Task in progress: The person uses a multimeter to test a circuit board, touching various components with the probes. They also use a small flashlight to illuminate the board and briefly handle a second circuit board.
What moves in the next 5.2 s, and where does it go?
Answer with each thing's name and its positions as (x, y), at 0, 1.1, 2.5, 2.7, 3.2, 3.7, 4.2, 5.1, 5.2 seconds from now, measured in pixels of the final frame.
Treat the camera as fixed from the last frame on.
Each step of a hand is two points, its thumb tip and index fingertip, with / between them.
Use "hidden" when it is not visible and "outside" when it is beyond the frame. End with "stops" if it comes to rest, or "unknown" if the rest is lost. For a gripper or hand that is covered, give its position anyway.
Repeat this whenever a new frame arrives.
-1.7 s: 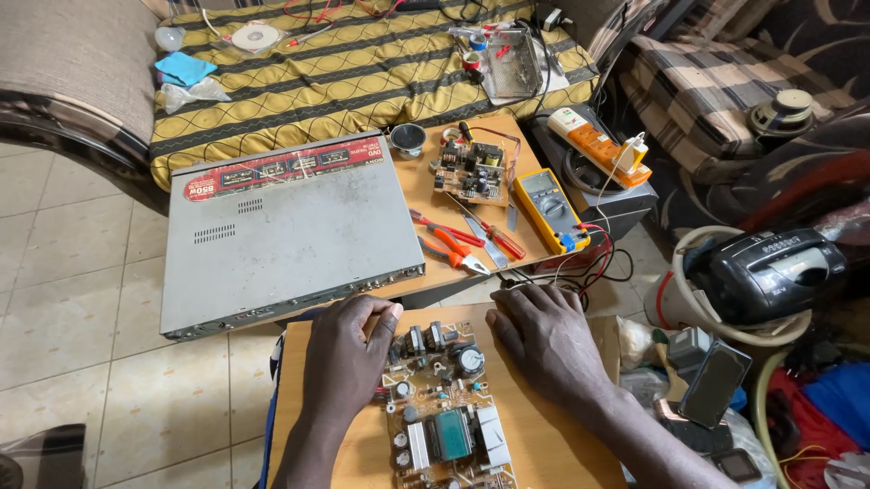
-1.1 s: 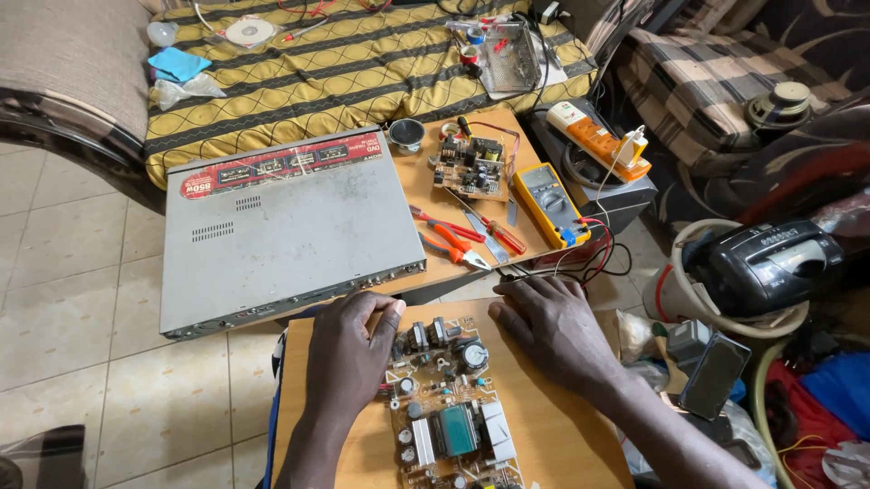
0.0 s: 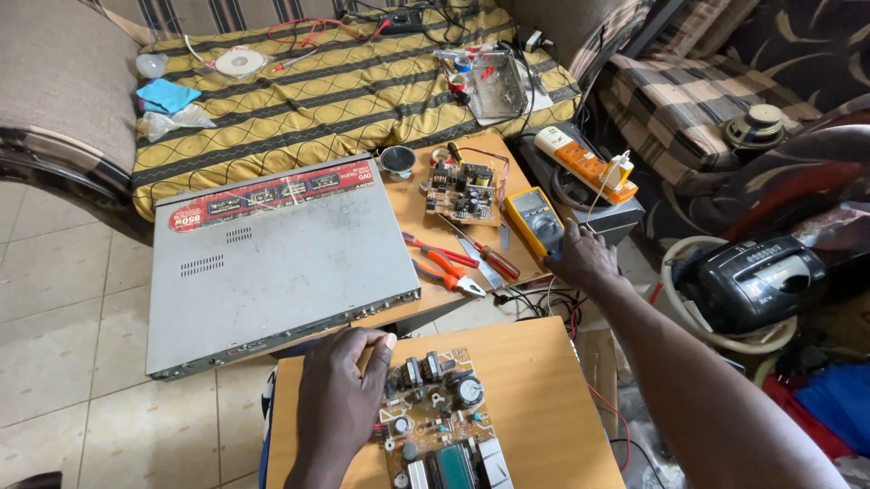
yellow digital multimeter: (538, 227) (538, 350) (529, 385) (527, 383) (521, 380) (520, 375) (515, 364) stops
left hand: (389, 341)/(387, 347) (386, 342)/(383, 356) (373, 378)/(369, 385) (371, 377)/(369, 387) (366, 378)/(364, 388) stops
right hand: (541, 263)/(564, 228) (546, 432)/(573, 344) (536, 400)/(532, 385) (533, 397)/(530, 384) (529, 393)/(526, 381) (525, 387)/(526, 376) (521, 367)/(538, 371) (533, 386)/(522, 372) (537, 384)/(526, 373)

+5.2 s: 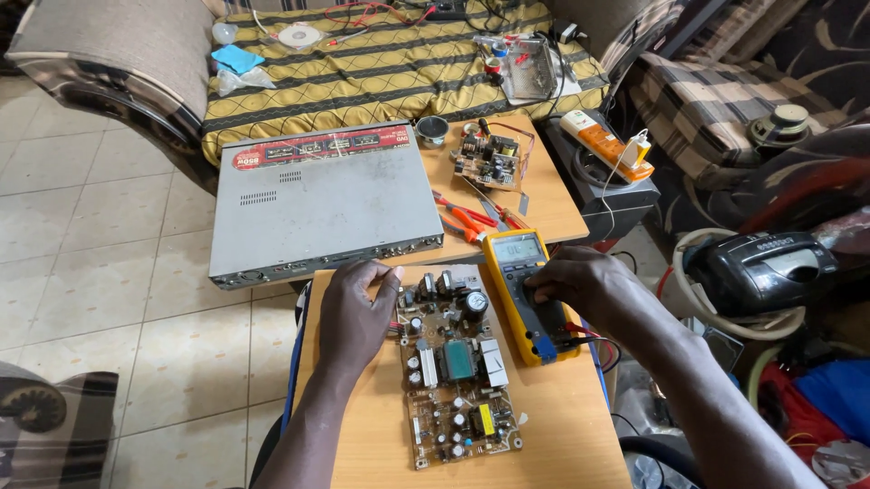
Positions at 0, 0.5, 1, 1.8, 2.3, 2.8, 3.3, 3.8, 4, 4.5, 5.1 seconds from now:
yellow digital multimeter: (527, 295) (528, 296) (529, 296) (529, 296) (527, 289) (526, 289) (526, 285) (523, 282) (505, 280) stops
red test probe with lead: (600, 342) (600, 342) (600, 342) (589, 335) (624, 320) (658, 291) (763, 245) (682, 178) (653, 155) (535, 171) (506, 216)
black test probe with lead: (614, 357) (614, 357) (614, 357) (594, 340) (616, 329) (647, 306) (750, 263) (667, 310) (637, 326) (508, 208) (492, 229)
left hand: (396, 273)/(395, 283) (397, 273)/(395, 285) (394, 275)/(390, 289) (419, 273)/(416, 271) (573, 362)/(579, 321) (564, 365)/(583, 326) (557, 364)/(585, 327) (565, 365)/(582, 324) (573, 306)/(578, 307) (522, 147)/(544, 166) (540, 109)/(557, 136)
right hand: (540, 294)/(532, 286) (538, 294)/(535, 287) (620, 310)/(607, 307) (608, 360)/(584, 362) (624, 323)/(614, 329) (680, 248)/(655, 247) (821, 172)/(791, 180) unknown

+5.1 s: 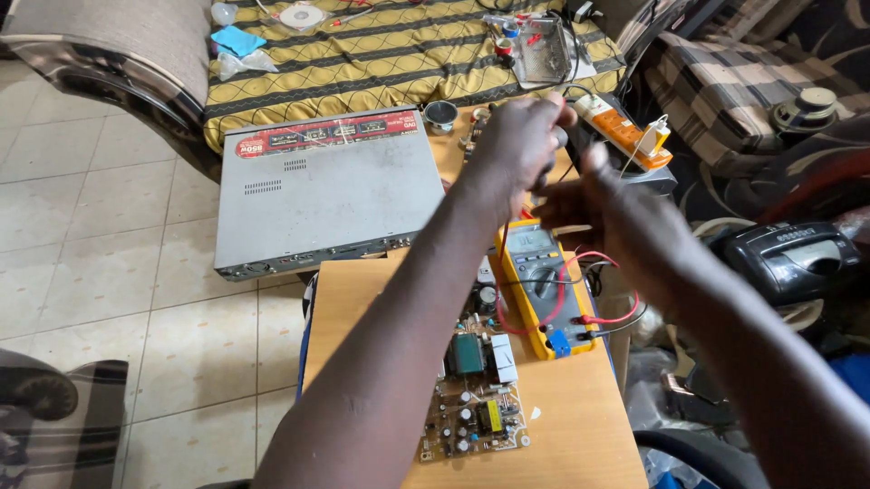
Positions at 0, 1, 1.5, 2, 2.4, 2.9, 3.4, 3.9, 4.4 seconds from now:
large brown circuit board with teal transformer: (468, 361) (468, 361) (468, 361) (468, 361) (468, 361) (468, 361) (468, 361) (425, 333) (451, 415)
red test probe with lead: (523, 217) (427, 99) (407, 253) (246, 208) (223, 207) (283, 280) (276, 289) (302, 304) (382, 435)
black test probe with lead: (508, 231) (457, 1) (403, 225) (236, 217) (240, 180) (308, 265) (305, 276) (323, 292) (428, 414)
left hand: (558, 98)/(575, 128) (436, 98)/(388, 8) (403, 70)/(463, 133) (260, 94)/(219, 148) (254, 156)/(222, 201) (312, 236)/(340, 268) (319, 245)/(341, 283) (386, 273)/(358, 299) (463, 371)/(473, 289)
right hand: (595, 155)/(535, 206) (529, 58)/(497, 111) unknown

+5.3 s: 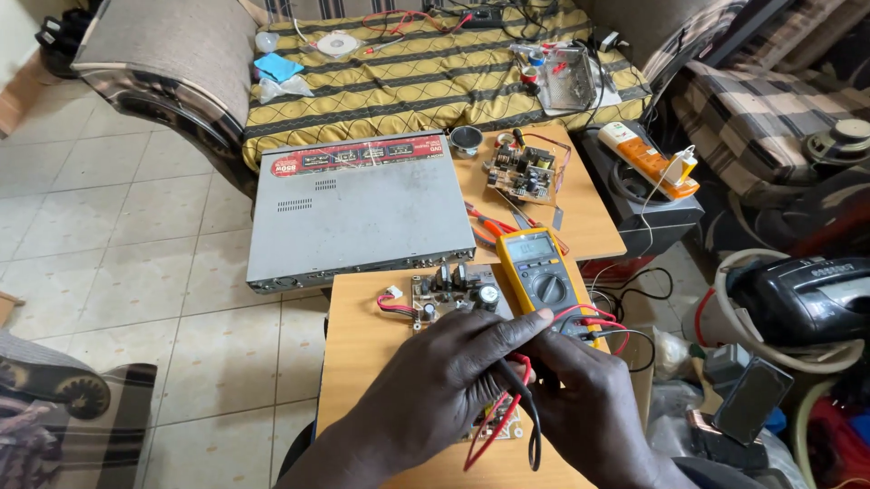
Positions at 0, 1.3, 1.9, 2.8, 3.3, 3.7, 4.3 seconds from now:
large brown circuit board with teal transformer: (454, 310) (459, 356) (458, 359) (454, 361) (456, 359) (453, 365) (449, 373)
red test probe with lead: (517, 380) (519, 333) (657, 255) (502, 316) (479, 300) (473, 299) (473, 310)
black test probe with lead: (511, 379) (412, 341) (380, 319) (361, 322) (382, 309) (385, 313) (390, 315)
left hand: (524, 371)/(545, 312) (431, 316)/(439, 283) (405, 311)/(404, 287) (395, 312)/(408, 305) (405, 316)/(409, 298) (404, 323)/(410, 304) (409, 327)/(416, 309)
right hand: (500, 360)/(512, 357) (491, 352)/(500, 337) (629, 251)/(643, 230) (486, 320)/(478, 307) (463, 306)/(452, 312) (460, 309)/(454, 316) (458, 317)/(450, 322)

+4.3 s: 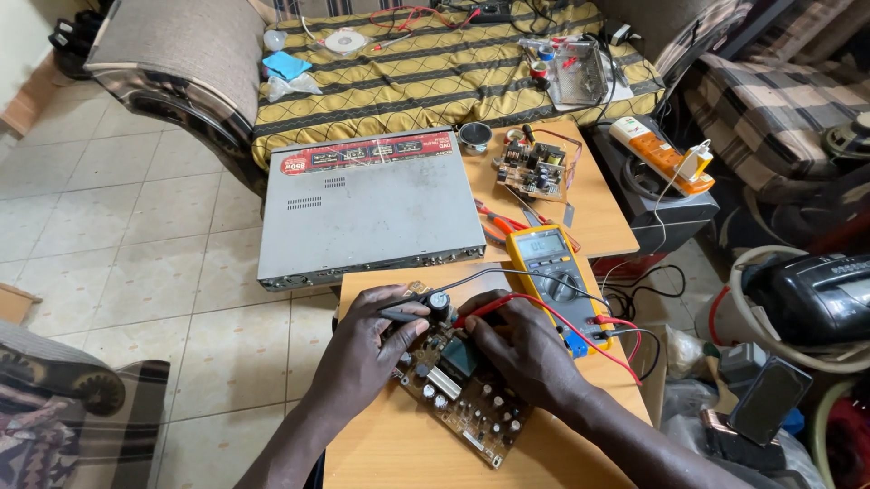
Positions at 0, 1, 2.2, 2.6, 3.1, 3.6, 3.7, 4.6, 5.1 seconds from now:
red test probe with lead: (484, 310) (481, 310) (485, 309) (485, 308) (493, 328) (521, 362) (547, 364) (565, 378) (553, 387)
black test probe with lead: (400, 315) (397, 313) (398, 312) (398, 311) (371, 297) (343, 289) (347, 290) (411, 306) (413, 314)
left hand: (418, 327)/(425, 309) (419, 325)/(425, 310) (418, 327)/(426, 311) (417, 325)/(426, 309) (392, 305)/(398, 296) (368, 298)/(375, 294) (369, 299)/(377, 294) (432, 333)/(437, 321) (431, 329)/(431, 337)
right hand: (469, 317)/(460, 322) (468, 318)/(460, 320) (471, 318)/(461, 321) (471, 317)/(460, 320) (475, 337)/(467, 332) (509, 371)/(496, 352) (529, 371)/(517, 352) (552, 388)/(543, 390) (536, 398)/(527, 403)

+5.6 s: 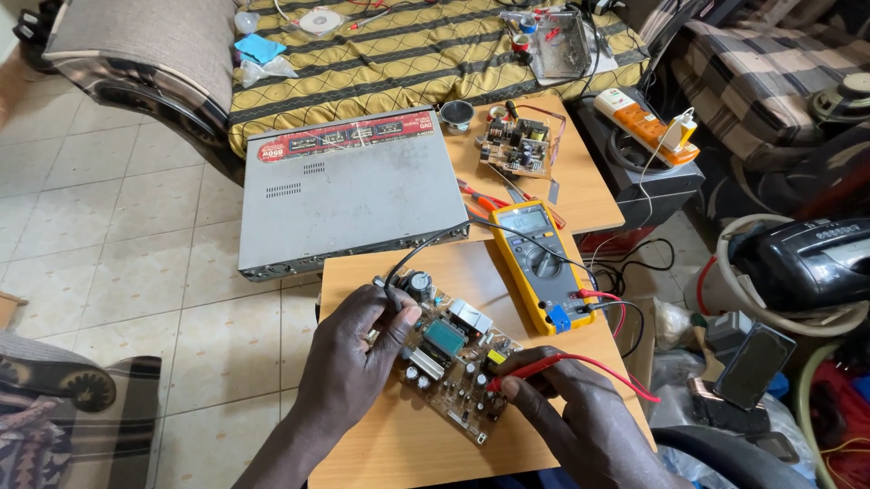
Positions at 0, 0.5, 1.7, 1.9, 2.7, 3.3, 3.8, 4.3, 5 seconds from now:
large brown circuit board with teal transformer: (443, 353) (439, 348) (426, 340) (446, 345) stops
red test probe with lead: (525, 369) (523, 366) (529, 341) (533, 341) (543, 340) (520, 332) (508, 310) (507, 317) (504, 318)
black test probe with lead: (393, 296) (391, 295) (389, 298) (396, 298) (428, 313) (449, 326) (457, 320) (477, 325) (464, 322)
left hand: (411, 311)/(412, 311) (412, 310)/(416, 304) (411, 314)/(421, 289) (414, 314)/(424, 297) (452, 332)/(456, 323) (454, 341)/(471, 318) (446, 337)/(470, 320) (464, 336)/(476, 328) (461, 335)/(475, 329)
right hand: (507, 380)/(498, 378) (504, 375)/(496, 371) (524, 343)/(502, 339) (527, 342)/(508, 339) (528, 349)/(520, 335) (510, 345)/(503, 325) (496, 323)/(497, 322) (500, 336)/(497, 329) (495, 332)/(493, 330)

